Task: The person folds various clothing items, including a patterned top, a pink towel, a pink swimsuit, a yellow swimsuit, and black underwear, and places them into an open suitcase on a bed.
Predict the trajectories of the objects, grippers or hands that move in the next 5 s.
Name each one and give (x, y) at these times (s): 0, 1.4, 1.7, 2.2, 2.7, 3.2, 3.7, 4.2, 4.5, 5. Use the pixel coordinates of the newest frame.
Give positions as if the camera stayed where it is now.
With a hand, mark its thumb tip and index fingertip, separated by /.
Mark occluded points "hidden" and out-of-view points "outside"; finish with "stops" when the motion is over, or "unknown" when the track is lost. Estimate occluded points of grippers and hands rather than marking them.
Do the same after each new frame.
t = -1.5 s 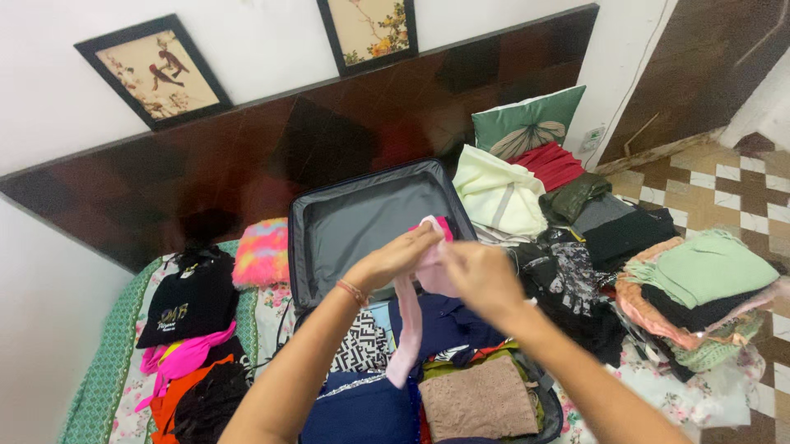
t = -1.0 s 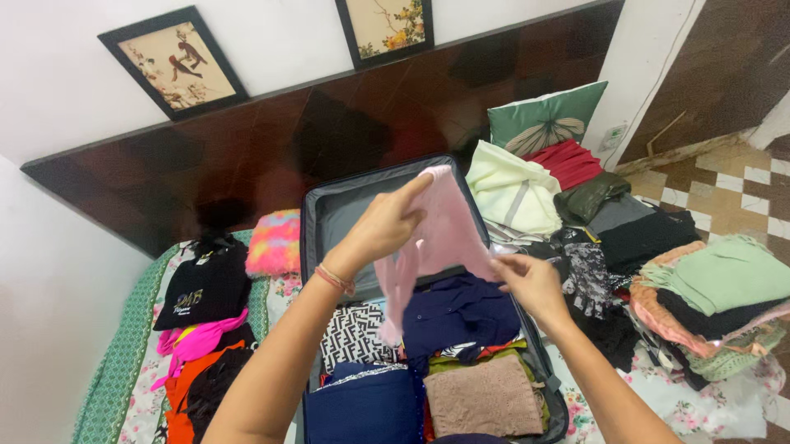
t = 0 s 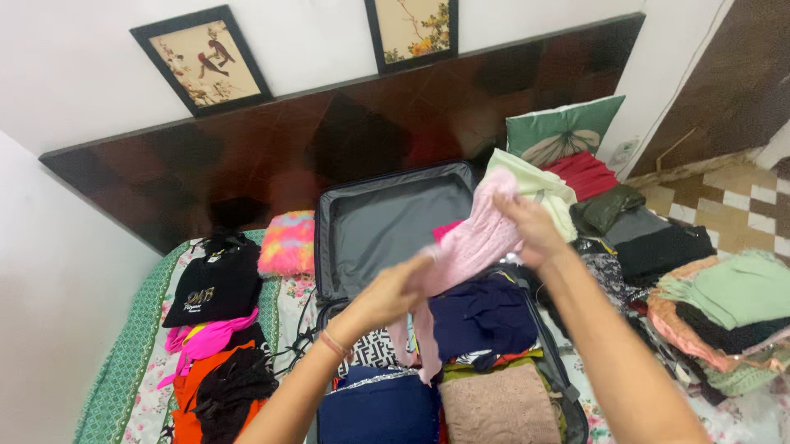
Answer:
light pink knit halter top: (472, 241) (409, 182) (418, 174) (402, 147) (398, 123) (425, 112) (467, 98) (490, 141) (467, 111) (462, 129)
left hand: (422, 289)/(431, 254) (406, 86)/(466, 72) (435, 59)/(440, 62) outside outside outside outside (395, 102)/(462, 78) (403, 53)/(431, 14) (427, 45)/outside
right hand: (496, 198)/(483, 200) (559, 58)/(578, 39) (465, 133)/(468, 124) (428, 127)/(438, 71) (430, 136)/(432, 121) (522, 25)/(557, 27) outside outside outside (450, 52)/(474, 12)

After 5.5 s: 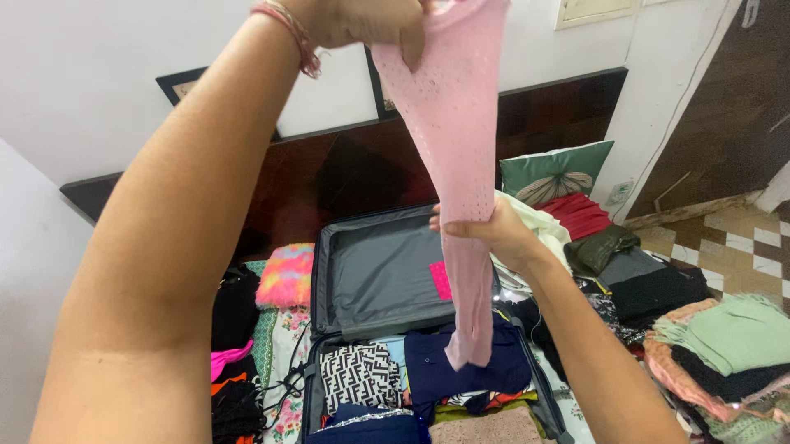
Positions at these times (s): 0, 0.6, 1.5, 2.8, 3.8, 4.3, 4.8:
light pink knit halter top: (457, 130) (439, 108) (452, 212) (438, 256) (498, 329) (511, 312) (486, 276)
left hand: (411, 54)/(409, 30) (330, 52)/(342, 22) (446, 220)/(457, 216) (418, 213)/(443, 205) (468, 300)/(481, 297) (481, 284)/(494, 289) (490, 265)/(473, 263)
right hand: (449, 233)/(441, 206) (444, 236)/(435, 232) (446, 178)/(437, 170) (503, 329)/(491, 294) (535, 332)/(509, 320) (524, 317)/(520, 307) (494, 282)/(500, 282)

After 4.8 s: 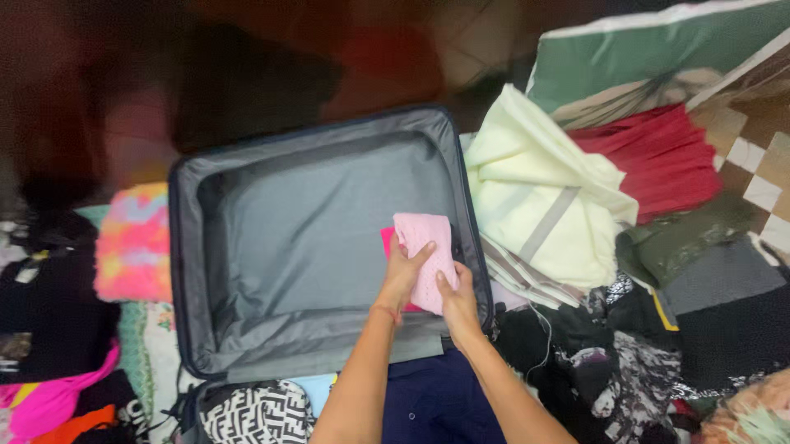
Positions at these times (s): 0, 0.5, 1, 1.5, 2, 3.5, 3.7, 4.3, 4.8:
light pink knit halter top: (427, 253) (422, 241) (415, 242) stops
hot pink bikini top: (49, 405) (49, 405) (49, 405) (49, 405) (49, 405) (49, 405) (49, 405) (93, 367) outside
left hand: (433, 246)/(410, 226) (449, 301)/(429, 275) (426, 340)/(410, 304) outside outside outside outside outside outside
right hand: (436, 275)/(447, 264) (411, 261)/(413, 226) (446, 314)/(459, 288) (505, 417)/(489, 409) outside outside outside (136, 357)/(128, 335) outside

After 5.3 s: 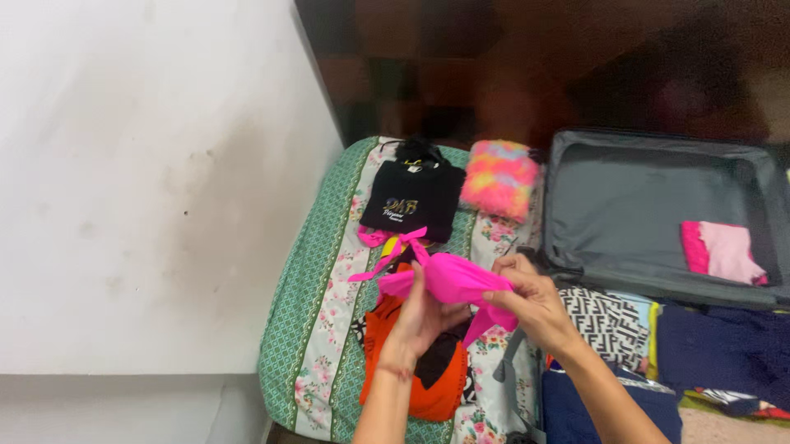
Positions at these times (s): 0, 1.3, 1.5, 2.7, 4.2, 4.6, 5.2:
hot pink bikini top: (454, 280) (557, 249) (605, 297) outside outside outside outside
left hand: (412, 270)/(450, 275) (528, 340)/(542, 291) (571, 369)/(534, 284) outside outside outside outside
right hand: (490, 299)/(495, 302) (558, 267)/(543, 258) (565, 298)/(537, 297) outside outside outside outside

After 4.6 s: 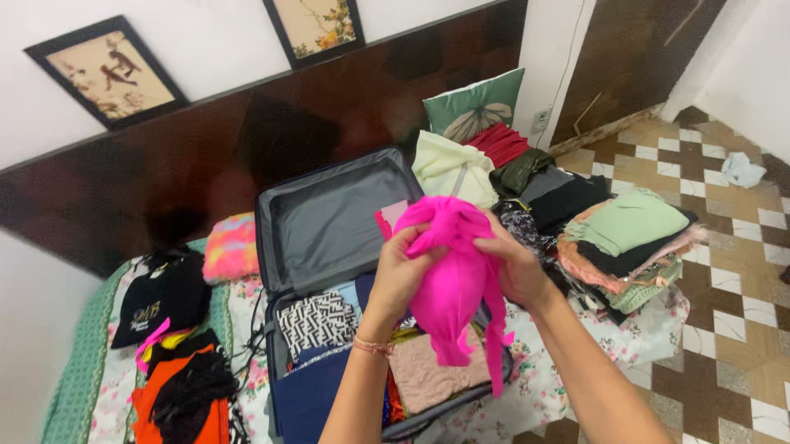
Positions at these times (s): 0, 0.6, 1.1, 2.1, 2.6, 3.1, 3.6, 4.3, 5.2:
hot pink bikini top: (447, 259) (447, 166) (407, 116) (452, 177) (429, 173) (430, 171) (427, 189) (434, 215) (432, 215)
left hand: (444, 248)/(445, 226) (441, 172)/(413, 143) (417, 135)/(410, 125) (431, 177)/(438, 156) (419, 187)/(402, 161) (433, 214)/(407, 185) (391, 228)/(366, 213) (444, 240)/(440, 208) (426, 220)/(424, 218)
right hand: (487, 248)/(464, 218) (451, 188)/(446, 167) (447, 138)/(422, 150) (468, 145)/(452, 138) (451, 176)/(438, 172) (433, 175)/(425, 158) (431, 180)/(421, 180) (448, 250)/(445, 231) (476, 204)/(463, 213)

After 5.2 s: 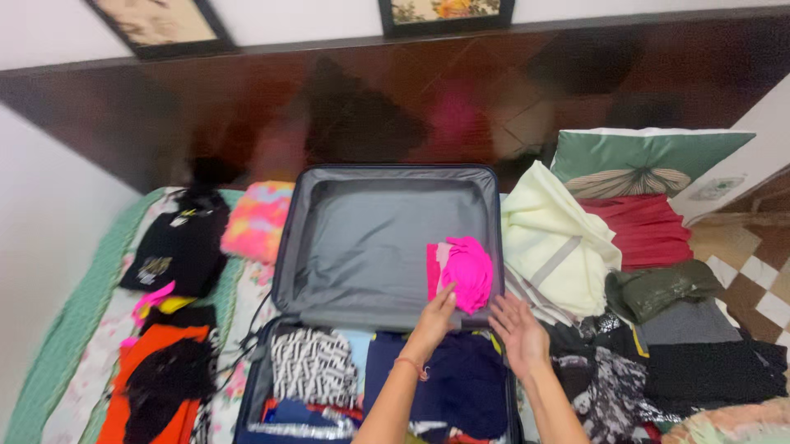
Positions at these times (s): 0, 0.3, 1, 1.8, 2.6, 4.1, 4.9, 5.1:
hot pink bikini bottom: (151, 302) (151, 302) (151, 302) (151, 302) (151, 302) outside outside outside
left hand: (453, 296)/(455, 284) (434, 353)/(434, 328) outside outside (26, 425)/(37, 405) (55, 379)/(60, 357) outside outside
right hand: (526, 301)/(506, 295) (543, 343)/(507, 334) (376, 442)/(346, 440) (133, 438)/outside (130, 361)/(147, 354) outside outside outside

